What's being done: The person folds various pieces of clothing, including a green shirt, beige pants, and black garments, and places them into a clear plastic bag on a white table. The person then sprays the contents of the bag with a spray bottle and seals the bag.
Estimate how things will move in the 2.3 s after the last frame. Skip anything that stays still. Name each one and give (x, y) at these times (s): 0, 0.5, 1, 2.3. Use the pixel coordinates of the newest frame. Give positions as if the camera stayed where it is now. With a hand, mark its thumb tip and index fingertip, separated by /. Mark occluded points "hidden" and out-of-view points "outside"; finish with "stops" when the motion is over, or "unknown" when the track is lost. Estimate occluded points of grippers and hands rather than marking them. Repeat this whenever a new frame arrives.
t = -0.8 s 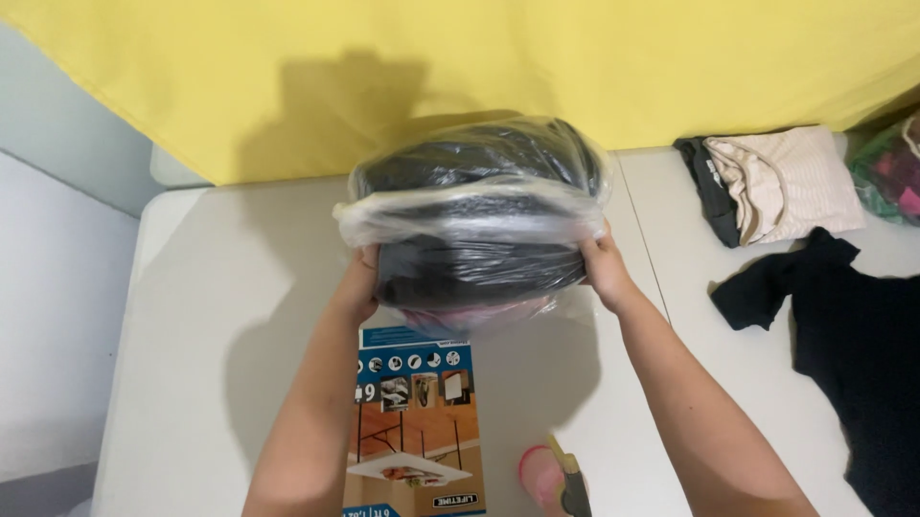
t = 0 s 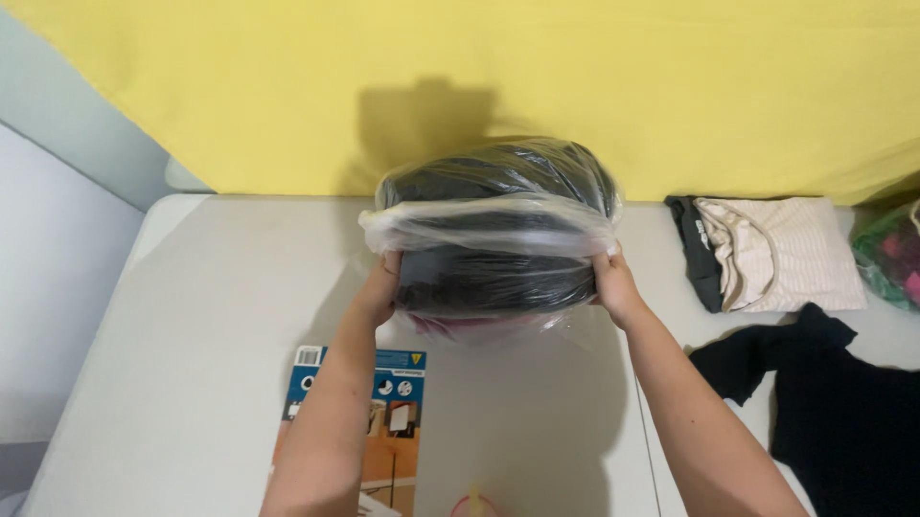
clear plastic bag of folded clothes: (494, 237) (519, 220) (532, 216) (416, 320)
left hand: (395, 236)/(411, 241) (416, 220)/(431, 227) (449, 206)/(440, 215) (193, 464)/(97, 424)
right hand: (592, 239)/(593, 245) (620, 234)/(617, 244) (627, 220)/(624, 231) (322, 382)/(324, 316)

